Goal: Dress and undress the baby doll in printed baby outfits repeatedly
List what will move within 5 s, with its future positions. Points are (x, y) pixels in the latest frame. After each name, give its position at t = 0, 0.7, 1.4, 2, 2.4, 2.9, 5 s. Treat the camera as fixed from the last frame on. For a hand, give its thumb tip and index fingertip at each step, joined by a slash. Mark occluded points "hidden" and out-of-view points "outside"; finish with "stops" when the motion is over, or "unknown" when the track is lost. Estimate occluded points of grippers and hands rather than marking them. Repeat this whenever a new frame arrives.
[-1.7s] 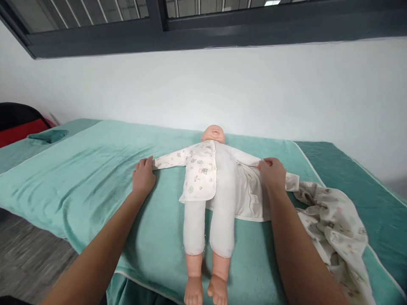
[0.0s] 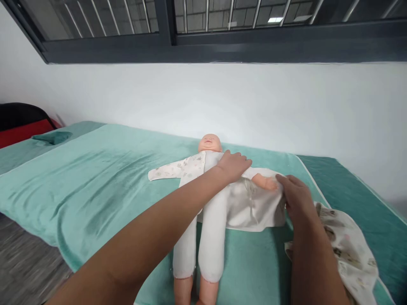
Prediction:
baby doll: (209, 203) (207, 211) (205, 209) (205, 209) (205, 209) (205, 209) (215, 199)
white printed baby shirt: hidden (213, 181) (210, 180) (206, 182) (205, 184) (207, 185) (218, 178)
left hand: (237, 168)/(244, 167) (243, 171)/(247, 163) (212, 171)/(210, 167) (195, 216)/(199, 210) (177, 216)/(179, 202) (171, 208)/(173, 208) (199, 163)/(208, 166)

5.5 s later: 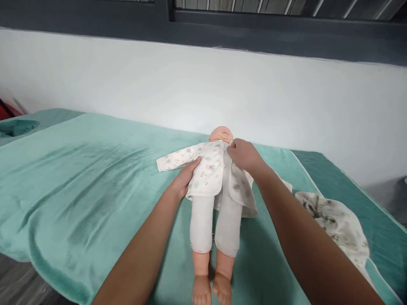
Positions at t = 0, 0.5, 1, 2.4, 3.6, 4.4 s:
baby doll: (218, 195) (219, 197) (216, 227) stops
white printed baby pants: (337, 225) (337, 225) (341, 263) hidden hidden outside
left hand: (202, 158)/(210, 160) (203, 161)/(209, 161) (192, 192)/(193, 185) unknown
right hand: (231, 148)/(234, 150) (229, 216)/(231, 217) (319, 224)/(321, 216) unknown

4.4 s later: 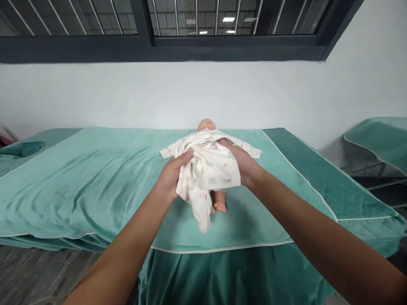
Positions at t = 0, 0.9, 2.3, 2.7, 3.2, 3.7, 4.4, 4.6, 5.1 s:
white printed baby pants: (207, 172) (212, 215) (214, 180) (210, 178) (207, 176) (209, 179) (206, 181) (208, 179) (227, 203)
left hand: (196, 150)/(205, 146) (218, 193)/(222, 193) (215, 157)/(215, 158) (210, 159)/(209, 158) (205, 152)/(202, 153) (198, 156)/(197, 162) (195, 157)/(200, 160) (197, 160)/(202, 162) (218, 197)/(220, 197)
right hand: (216, 137)/(204, 144) (227, 204)/(222, 197) (230, 163)/(232, 161) (228, 165)/(227, 156) (202, 155)/(202, 156) (207, 170)/(201, 166) (206, 174)/(199, 170) (204, 164)/(198, 163) (213, 185)/(214, 183)

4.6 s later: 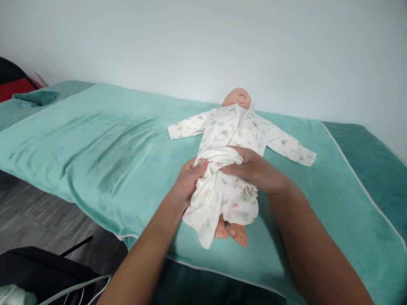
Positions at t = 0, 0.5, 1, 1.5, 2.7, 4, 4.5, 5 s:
baby doll: (230, 152) (231, 161) (231, 160) stops
white printed baby shirt: (235, 130) (235, 130) (235, 130) (235, 130) (235, 130) (233, 135) (231, 140) (237, 132)
white printed baby pants: (219, 195) (239, 238) (226, 226) (216, 204) (222, 183) (224, 189) (224, 189) (225, 193)
left hand: (208, 160)/(217, 161) (230, 246)/(232, 235) (204, 224)/(203, 233) (198, 169)/(196, 178) (202, 135)/(203, 142) (181, 124)/(184, 136) (175, 144)/(173, 134) (204, 167)/(203, 164)
right hand: (219, 169)/(209, 162) (224, 205)/(227, 200) (220, 199)/(238, 195) (220, 186)/(216, 181) (227, 163)/(231, 159) (293, 143)/(297, 146) (308, 174)/(306, 170) (251, 182)/(257, 180)

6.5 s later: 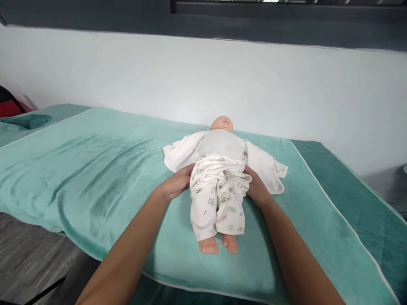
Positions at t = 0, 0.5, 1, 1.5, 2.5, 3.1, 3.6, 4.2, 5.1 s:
left hand: (203, 182)/(209, 170) (199, 175)/(197, 169) (197, 165)/(198, 163) (199, 146)/(194, 151) (192, 143)/(188, 147) (204, 147)/(204, 151) (199, 147)/(198, 148) (199, 146)/(202, 144) (202, 135)/(200, 138)
right hand: (230, 176)/(230, 169) (251, 168)/(250, 164) (243, 166)/(244, 160) (242, 159)/(239, 159) (235, 167)/(238, 163) (231, 159)/(231, 155) (231, 155)/(230, 147) (235, 158)/(234, 156) (238, 157)/(236, 151)

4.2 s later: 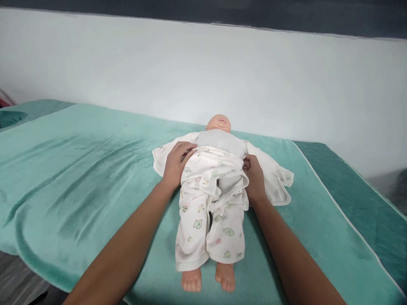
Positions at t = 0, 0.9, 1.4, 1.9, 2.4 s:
left hand: (194, 150)/(197, 148) (198, 137)/(196, 141) (200, 141)/(197, 144) (200, 140)/(197, 144) (189, 137)/(185, 141)
right hand: (235, 163)/(235, 162) (239, 162)/(237, 156) (238, 153)/(237, 156) (246, 149)/(248, 160) (241, 149)/(248, 160)

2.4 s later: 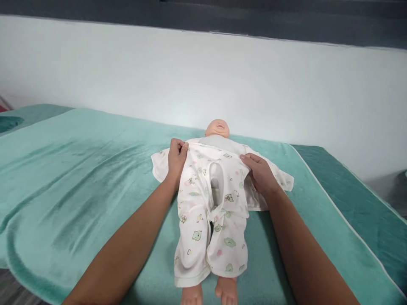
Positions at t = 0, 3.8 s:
left hand: (187, 143)/(184, 147) (201, 155)/(205, 155)

